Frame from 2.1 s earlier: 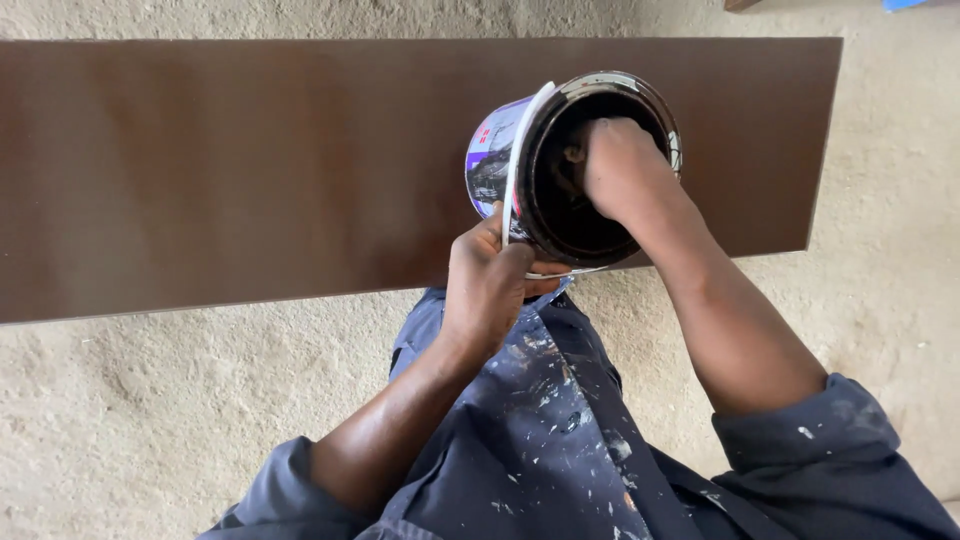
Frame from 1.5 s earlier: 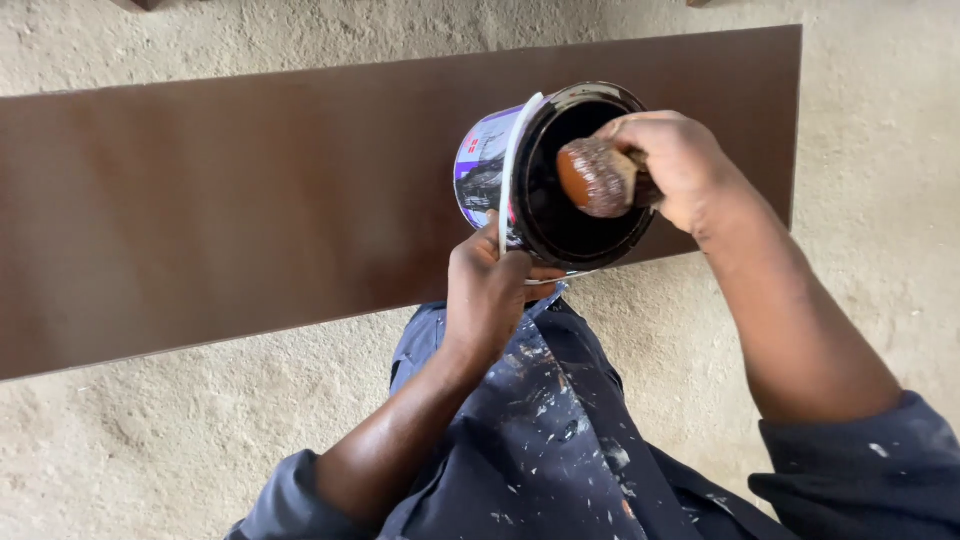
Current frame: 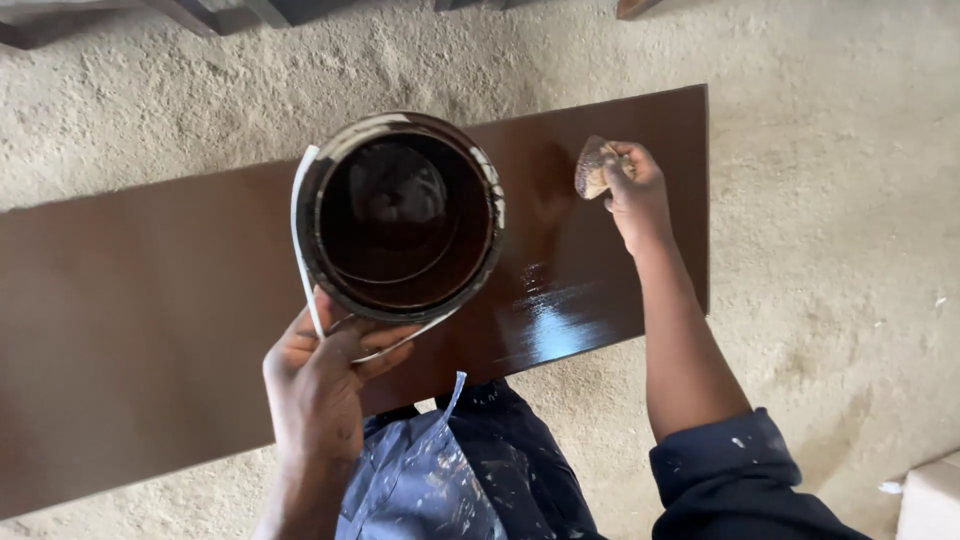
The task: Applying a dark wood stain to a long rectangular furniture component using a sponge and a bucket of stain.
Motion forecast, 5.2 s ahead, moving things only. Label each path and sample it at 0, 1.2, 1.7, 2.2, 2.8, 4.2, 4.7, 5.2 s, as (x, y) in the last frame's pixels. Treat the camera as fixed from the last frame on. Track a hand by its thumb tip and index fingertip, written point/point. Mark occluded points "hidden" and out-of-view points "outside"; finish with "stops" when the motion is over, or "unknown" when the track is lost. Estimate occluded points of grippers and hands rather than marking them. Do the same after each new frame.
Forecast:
purple and white stain bucket: (399, 218) (353, 185) (328, 161) (348, 153) (287, 158) (212, 146) (290, 166) (240, 201)
stain-soaked sponge pad: (597, 168) (644, 157) (487, 209) (599, 183) (518, 200) (400, 194) (707, 120) (533, 149)
left hand: (369, 320)/(376, 306) (328, 295)/(329, 279) (300, 310)/(301, 272) (327, 295)/(321, 263) (277, 304)/(268, 283) (227, 288)/(202, 264) (284, 296)/(269, 254) (232, 343)/(225, 304)
right hand: (607, 162)/(607, 157) (648, 153)/(637, 151) (487, 201)/(488, 199) (601, 185)/(600, 174) (520, 208)/(516, 193) (407, 207)/(395, 196) (716, 116)/(714, 114) (541, 136)/(552, 134)

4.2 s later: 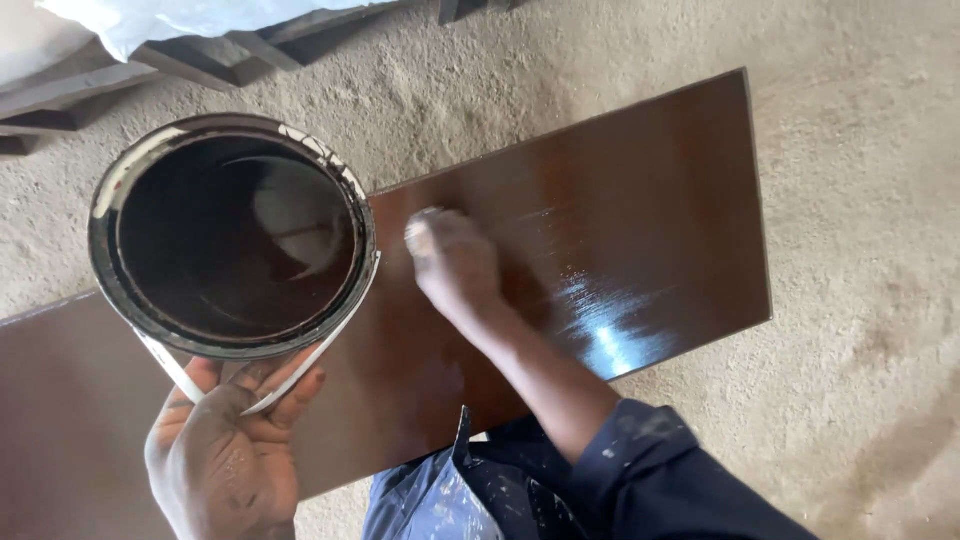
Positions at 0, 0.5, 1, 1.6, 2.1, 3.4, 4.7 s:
purple and white stain bucket: (233, 235) (311, 235) (268, 278) (187, 407) outside outside outside
stain-soaked sponge pad: (425, 234) (750, 100) (558, 162) (376, 310) (540, 467) outside outside
left hand: (264, 374)/(238, 352) (320, 370)/(302, 325) (277, 423)/(267, 383) (169, 534)/(152, 514) outside outside outside
right hand: (433, 245)/(420, 237) (761, 94)/(758, 92) (565, 148)/(577, 143) (381, 307)/(388, 291) (563, 463)/(527, 431) outside outside

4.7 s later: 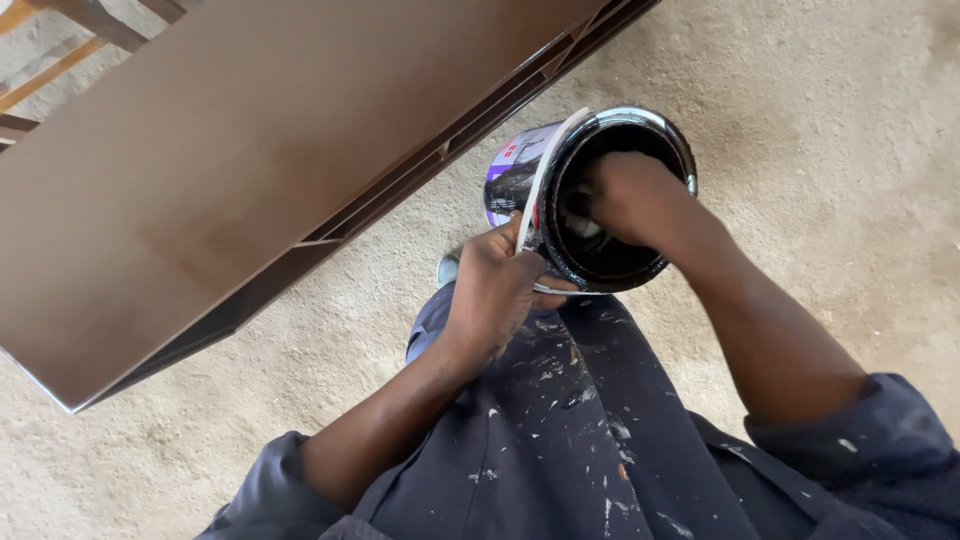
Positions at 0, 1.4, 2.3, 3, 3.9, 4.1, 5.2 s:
purple and white stain bucket: (591, 198) outside outside outside outside outside outside
stain-soaked sponge pad: (582, 213) (797, 22) outside outside outside outside outside
left hand: (536, 265)/(529, 221) (737, 40)/(706, 27) (727, 6)/(693, 2) outside outside outside outside
right hand: (589, 198)/(589, 205) outside/(768, 11) outside outside outside outside outside

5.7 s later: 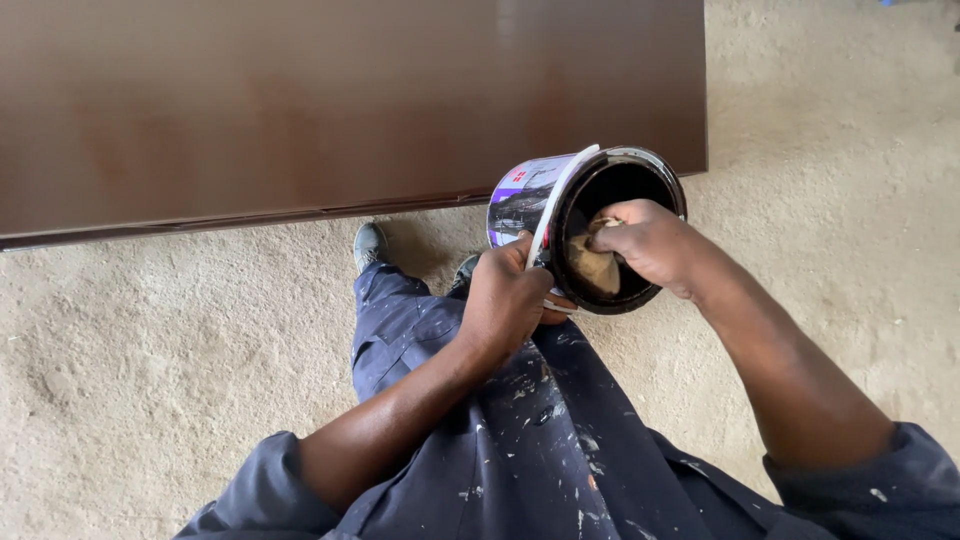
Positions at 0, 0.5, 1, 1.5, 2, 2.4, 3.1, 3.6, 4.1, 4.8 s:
purple and white stain bucket: (586, 228) (590, 225) (595, 226) (589, 225) (601, 225) (605, 224) (601, 226) (542, 226) (433, 172) (331, 159)
stain-soaked sponge pad: (594, 260) (617, 238) (596, 221) (632, 243) (607, 224) (611, 221) (640, 266) (617, 243) (455, 188) (390, 207)
left hand: (544, 275)/(538, 237) (548, 275)/(541, 236) (554, 275)/(551, 237) (550, 273)/(541, 236) (558, 270)/(552, 237) (561, 274)/(558, 237) (559, 272)/(555, 238) (496, 276)/(505, 242) (371, 216)/(392, 187) (260, 187)/(303, 162)
right hand: (591, 242)/(578, 244) (617, 233)/(614, 223) (600, 224)/(598, 224) (634, 207)/(620, 206) (596, 234)/(605, 219) (606, 219)/(607, 218) (629, 231)/(610, 231) (624, 213)/(597, 215) (456, 192)/(462, 183) (408, 174)/(400, 177)

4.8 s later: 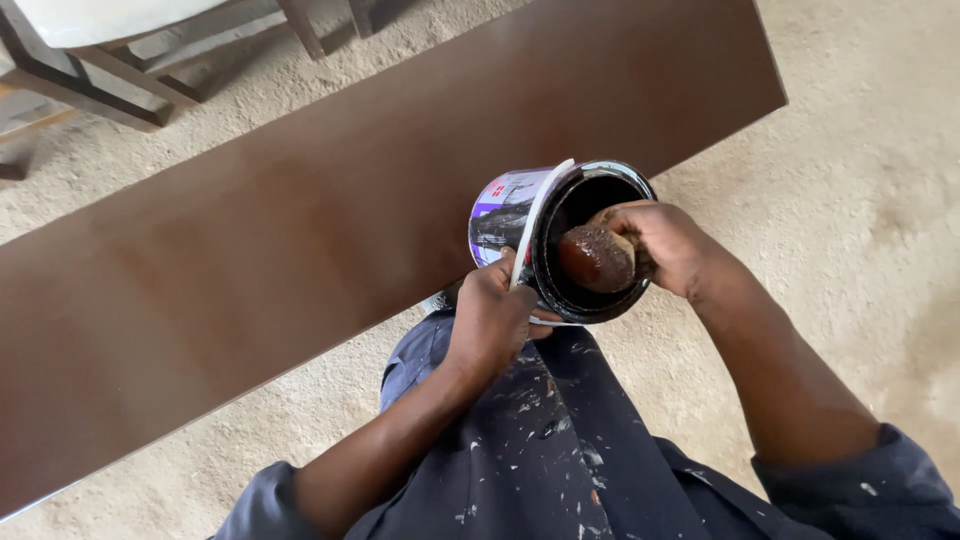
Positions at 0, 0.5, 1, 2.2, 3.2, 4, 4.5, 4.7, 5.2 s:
purple and white stain bucket: (562, 241) (576, 246) (549, 234) (424, 243) (433, 208) (420, 241) (436, 213) (434, 189) (414, 204)
stain-soaked sponge pad: (597, 258) (616, 284) (642, 251) (550, 221) (686, 153) (598, 195) (670, 162) (567, 212) (475, 251)
left hand: (528, 290)/(521, 251) (540, 290)/(529, 254) (516, 291)/(532, 269) (406, 308)/(414, 300) (421, 290)/(412, 256) (378, 285)/(394, 272) (413, 285)/(405, 255) (405, 263)/(407, 245) (384, 283)/(383, 256)
right hand: (605, 224)/(594, 229) (595, 253)/(582, 251) (661, 228)/(624, 223) (544, 217)/(539, 214) (691, 149)/(693, 139) (596, 208)/(597, 187) (677, 153)/(680, 153) (567, 210)/(572, 207) (481, 267)/(479, 238)

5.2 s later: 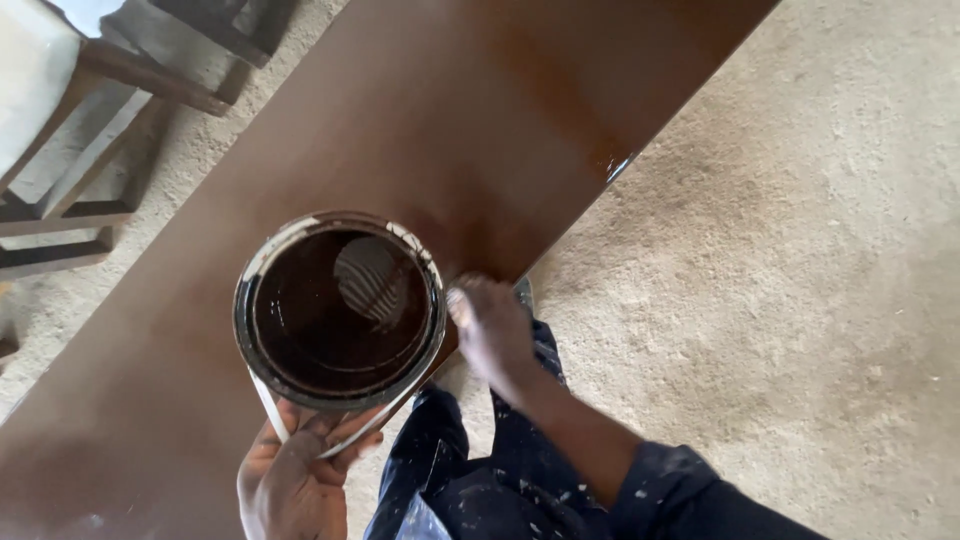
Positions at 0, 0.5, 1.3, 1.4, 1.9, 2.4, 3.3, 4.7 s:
purple and white stain bucket: (341, 310) (372, 319) (337, 286) (357, 279) (475, 234) (470, 217) (333, 392) outside
stain-soaked sponge pad: (459, 303) (728, 21) (470, 264) (505, 211) outside (764, 30) (467, 355) (433, 442)
left hand: (332, 440)/(323, 398) (344, 409)/(345, 374) (308, 446)/(316, 395) (324, 417)/(334, 371) (440, 341)/(430, 289) (438, 331)/(432, 281) (287, 521)/(301, 502) outside
right hand: (473, 318)/(457, 288) (724, 15)/(730, 6) (459, 280)/(456, 282) (516, 230)/(511, 207) outside (772, 20)/(778, 15) (464, 357)/(457, 340) (453, 454)/(468, 438)

